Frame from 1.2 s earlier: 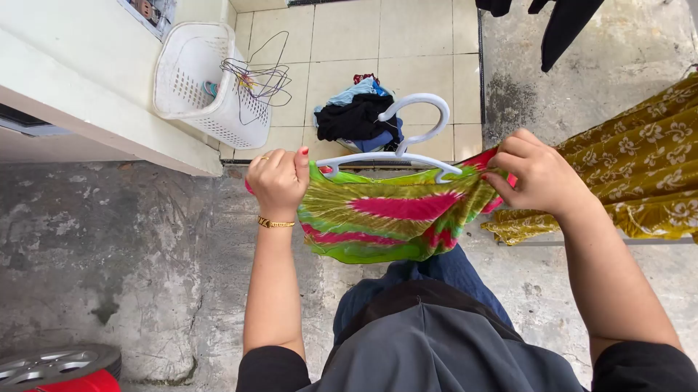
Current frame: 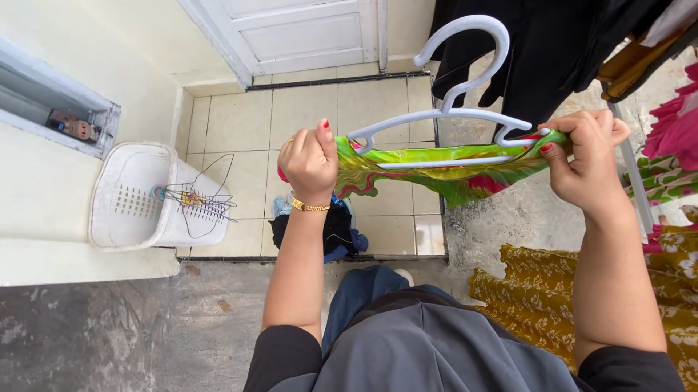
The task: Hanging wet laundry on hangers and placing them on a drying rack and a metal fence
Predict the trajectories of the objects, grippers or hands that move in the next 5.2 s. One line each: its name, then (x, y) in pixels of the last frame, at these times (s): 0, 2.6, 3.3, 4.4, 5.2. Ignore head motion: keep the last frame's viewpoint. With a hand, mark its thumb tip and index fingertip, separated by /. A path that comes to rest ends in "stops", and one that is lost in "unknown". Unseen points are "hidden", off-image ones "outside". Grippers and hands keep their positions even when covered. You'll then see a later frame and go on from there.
green and pink tie-dye garment: (447, 169) (518, 113) hidden hidden hidden
black pants: (333, 229) (333, 229) (321, 195) (278, 155) (323, 196)
bundle of light blue, yellow and white clothes: (282, 206) (282, 206) (282, 206) (294, 182) (353, 184)
left hand: (322, 126)/(324, 147) (257, 218)/(254, 237) (229, 207)/(222, 219) (225, 172)/(226, 174) (324, 223)/(320, 211)
right hand: (555, 143)/(544, 134) (474, 119)/(478, 105) (312, 205)/(313, 195) (301, 189)/(304, 187) (359, 194)/(371, 191)

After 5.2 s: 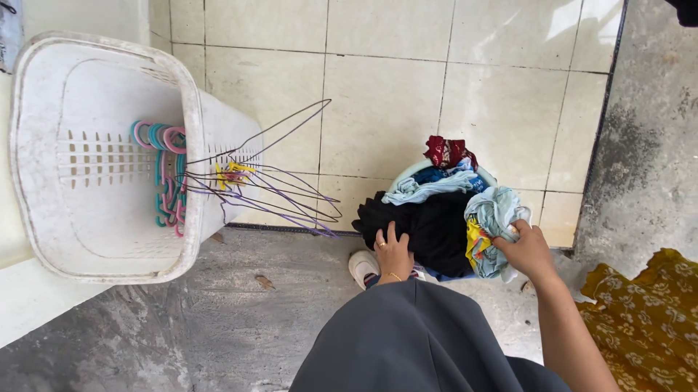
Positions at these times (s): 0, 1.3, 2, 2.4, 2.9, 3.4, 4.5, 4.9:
black pants: (425, 229) outside outside outside outside outside outside outside
bundle of light blue, yellow and white clothes: (491, 226) (422, 244) stops
left hand: (413, 254)/(406, 234) outside outside outside outside outside outside outside
right hand: (494, 239)/(509, 228) (517, 353)/(562, 293) outside outside outside outside outside outside

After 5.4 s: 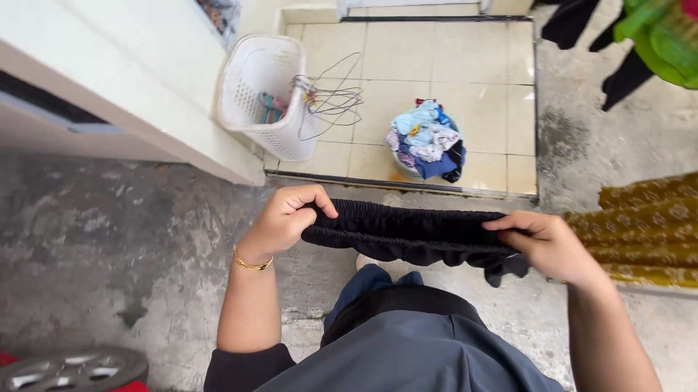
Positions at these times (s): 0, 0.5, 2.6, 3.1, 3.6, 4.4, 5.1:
black pants: (414, 234) (252, 204) hidden hidden (180, 118) (387, 222) outside
bunch of teal and grey hangers: (267, 106) (267, 106) (284, 111) (273, 54) (255, 60) outside outside
left hand: (308, 216)/(332, 217) (247, 208)/(244, 199) unknown
right hand: (503, 234)/(485, 227) (266, 176)/(253, 159) (294, 127)/(306, 131) (307, 86)/(305, 87) (324, 124)/(329, 123) outside/(512, 391) outside

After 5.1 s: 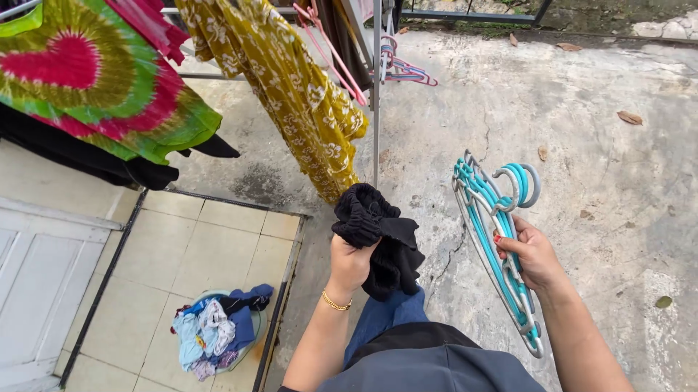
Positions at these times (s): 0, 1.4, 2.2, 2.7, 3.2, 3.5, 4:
black pants: (376, 237) (415, 31) (426, 12) (429, 16) (461, 16) (441, 76) (455, 74)
bunch of teal and grey hangers: (497, 242) outside outside stops
light grey plastic hanger: hidden hidden (415, 37) outside (426, 17) (414, 39) (439, 47)
left hand: (379, 231)/(379, 241) (416, 32)/(416, 33) (429, 11)/outside (422, 16)/(431, 2) (435, 11)/outside (402, 72)/(395, 48) (402, 121)/(396, 117)
right hand: (493, 241)/(496, 217) (403, 49)/(395, 49) (425, 26)/(419, 30) outside (435, 40)/(432, 49) (426, 35)/(428, 42) (452, 21)/(446, 31)

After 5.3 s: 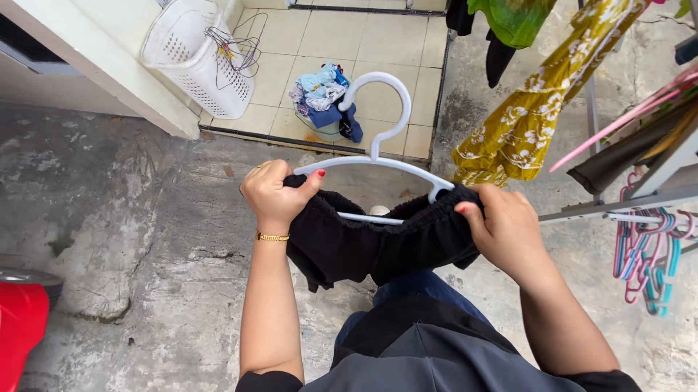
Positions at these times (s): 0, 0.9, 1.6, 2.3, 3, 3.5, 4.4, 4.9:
black pants: (376, 242) (516, 8) outside (483, 115) stops
light grey plastic hanger: (374, 161) outside outside hidden hidden hidden hidden hidden
blue garment: (325, 117) (325, 117) (325, 117) (325, 117) (325, 117) (325, 117) (344, 112) (338, 107)
black garment with white stitching: (346, 118) (346, 118) (346, 118) (346, 118) (346, 118) (358, 121) (326, 118) (318, 114)
left hand: (319, 169)/(286, 185) outside outside outside (285, 88)/(286, 87) (308, 134)/(308, 136) (326, 136)/(321, 140) (317, 129)/(319, 143)
right hand: (459, 204)/(472, 195) outside outside outside (360, 131)/(364, 129) (354, 135)/(371, 138) (333, 142)/(337, 131) (357, 132)/(356, 129)

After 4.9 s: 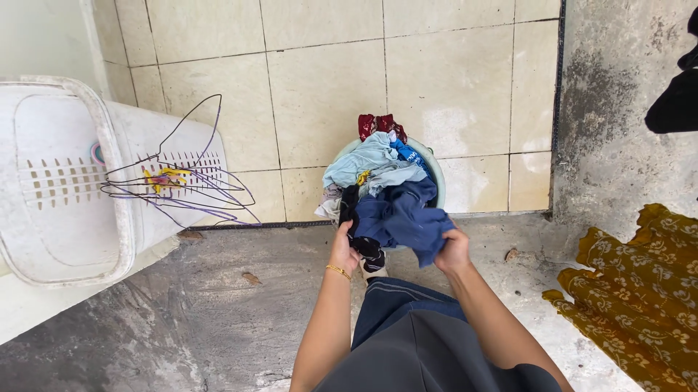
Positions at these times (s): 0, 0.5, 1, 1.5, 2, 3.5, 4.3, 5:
blue garment: (404, 220) (408, 231) (451, 271) (486, 313) outside outside outside outside
black garment with white stitching: (358, 223) (349, 213) (343, 220) stops
left hand: (351, 217)/(357, 224) (346, 206)/(348, 207) (369, 213)/(357, 214) (411, 329)/(408, 298) outside outside outside outside
right hand: (440, 232)/(435, 221) (455, 301)/(431, 273) (510, 349)/(475, 325) (541, 343)/(522, 323) outside/(617, 384) outside outside outside

